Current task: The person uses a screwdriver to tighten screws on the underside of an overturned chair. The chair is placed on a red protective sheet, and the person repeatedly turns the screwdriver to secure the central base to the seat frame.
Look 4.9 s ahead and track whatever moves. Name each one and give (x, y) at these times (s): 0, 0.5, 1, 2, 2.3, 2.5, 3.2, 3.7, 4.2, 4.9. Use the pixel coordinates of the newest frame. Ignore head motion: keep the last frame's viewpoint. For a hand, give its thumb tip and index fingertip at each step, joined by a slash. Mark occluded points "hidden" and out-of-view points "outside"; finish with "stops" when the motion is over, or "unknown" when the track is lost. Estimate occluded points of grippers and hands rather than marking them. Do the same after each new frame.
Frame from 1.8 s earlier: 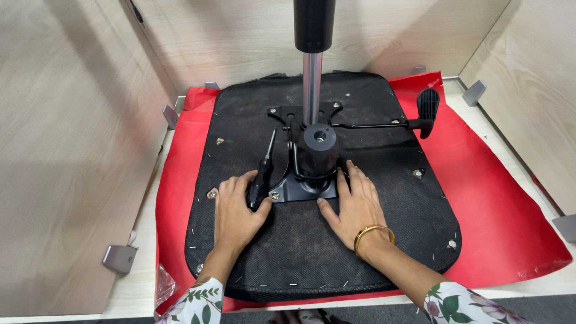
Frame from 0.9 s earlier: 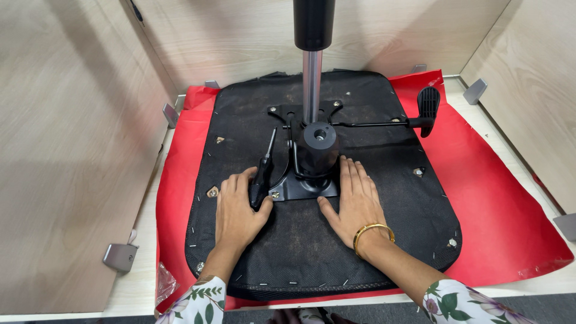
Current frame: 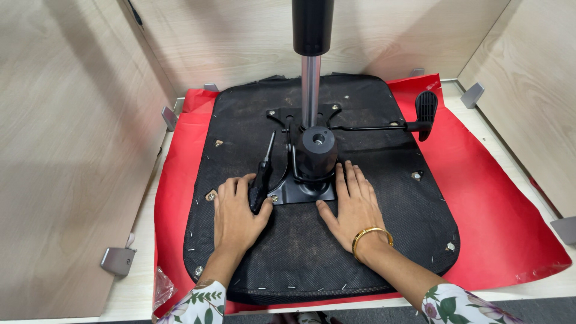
left hand: (269, 201)/(252, 177) (268, 200)/(252, 180) (269, 199)/(251, 179) (268, 199)/(250, 179) (269, 197)/(240, 164) (269, 197)/(248, 171) (269, 198)/(249, 178) (275, 200)/(270, 192) (276, 202)/(275, 196) (276, 202)/(272, 197)

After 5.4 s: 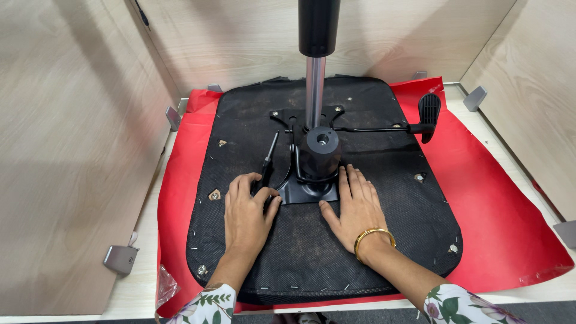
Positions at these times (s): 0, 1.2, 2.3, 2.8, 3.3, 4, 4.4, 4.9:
black-handled screwdriver: (266, 172) (266, 172) (266, 172) (266, 172) (261, 171) (260, 172) (236, 178) (229, 164)
left hand: (278, 200)/(273, 196) (283, 198)/(275, 198) (283, 198)/(275, 195) (279, 199)/(273, 178) (274, 199)/(265, 186) (258, 188)/(251, 175) (242, 179)/(221, 174) (233, 149)/(197, 134)

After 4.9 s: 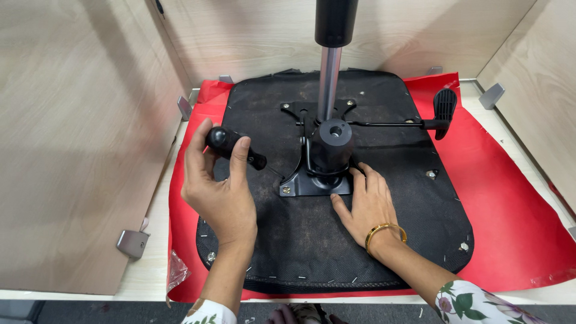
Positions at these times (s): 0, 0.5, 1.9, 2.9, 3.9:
black-handled screwdriver: (243, 151) (262, 134) (288, 123) (282, 122) (280, 121)
left hand: (246, 137)/(211, 121) (276, 120)/(249, 98) (276, 136)/(278, 91) (279, 139)/(279, 107) (279, 136)/(279, 110)
right hand: (334, 195)/(356, 168) (315, 207)/(324, 182) (273, 109)/(276, 77) (268, 120)/(271, 86) (264, 121)/(268, 90)

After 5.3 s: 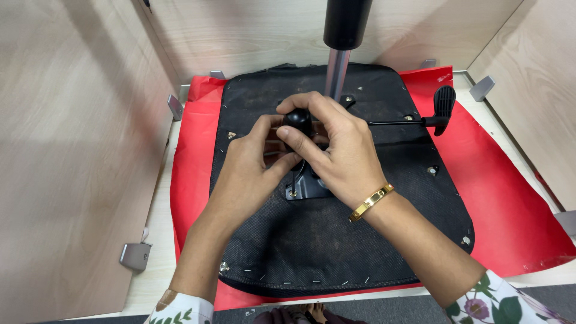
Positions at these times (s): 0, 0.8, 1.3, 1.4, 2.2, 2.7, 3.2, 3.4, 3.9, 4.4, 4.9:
black-handled screwdriver: (297, 135) (295, 138) (296, 142) (298, 142) (296, 144) (291, 143) (289, 142) (287, 141) (289, 135) (292, 139) (288, 146)
left hand: (296, 151)/(287, 123) (307, 154)/(276, 132) (307, 163)/(293, 130) (302, 163)/(289, 138) (309, 160)/(282, 136) (304, 165)/(294, 138) (303, 157)/(287, 134) (306, 151)/(282, 137) (296, 156)/(283, 129) (306, 154)/(283, 132) (303, 160)/(287, 125)
right hand: (280, 130)/(284, 109) (283, 125)/(277, 104) (285, 122)/(280, 102) (287, 125)/(281, 104) (290, 122)/(275, 111) (274, 135)/(276, 100) (279, 133)/(274, 113) (281, 128)/(273, 106) (299, 111)/(278, 105) (306, 108)/(281, 107) (283, 132)/(271, 122)

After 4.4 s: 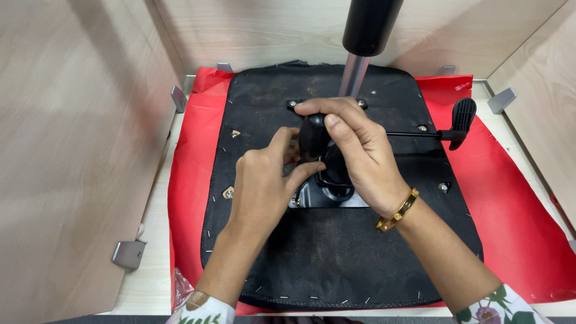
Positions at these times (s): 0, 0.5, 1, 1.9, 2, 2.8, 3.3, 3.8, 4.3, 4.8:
left hand: (324, 163)/(300, 137) (320, 169)/(306, 129) (316, 163)/(301, 138) (318, 172)/(308, 137) (318, 171)/(307, 138) (323, 168)/(300, 132) (327, 176)/(316, 149) (324, 175)/(314, 153) stops
right hand: (332, 116)/(302, 111) (304, 142)/(291, 127) (307, 132)/(290, 119) (314, 118)/(299, 108) (317, 117)/(302, 107) (321, 116)/(303, 108) (336, 111)/(311, 123) (323, 121)/(305, 129) stops

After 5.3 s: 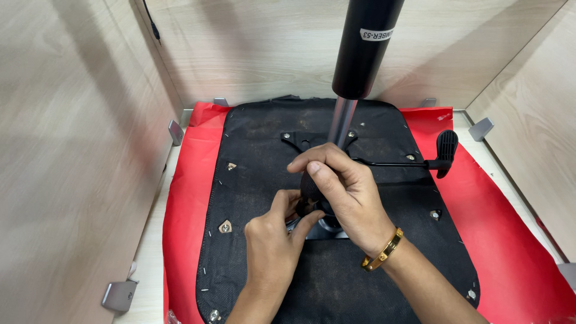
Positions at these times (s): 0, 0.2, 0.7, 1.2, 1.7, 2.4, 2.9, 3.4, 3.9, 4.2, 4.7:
left hand: (319, 211)/(301, 198) (323, 213)/(299, 206) (316, 206)/(307, 180) (321, 202)/(296, 193) (323, 209)/(308, 183) (319, 211)/(311, 193) (318, 209)/(297, 198) (307, 238)/(293, 217) (295, 238)/(293, 227) (298, 235)/(292, 230) (306, 225)/(293, 202)
right hand: (313, 165)/(295, 173) (315, 166)/(298, 188) (319, 162)/(308, 164) (322, 163)/(300, 165) (320, 150)/(313, 166) (311, 164)/(318, 171) (305, 182)/(303, 187) (268, 192)/(287, 182) (288, 174)/(303, 156) (276, 180)/(288, 171) (283, 181)/(289, 174)

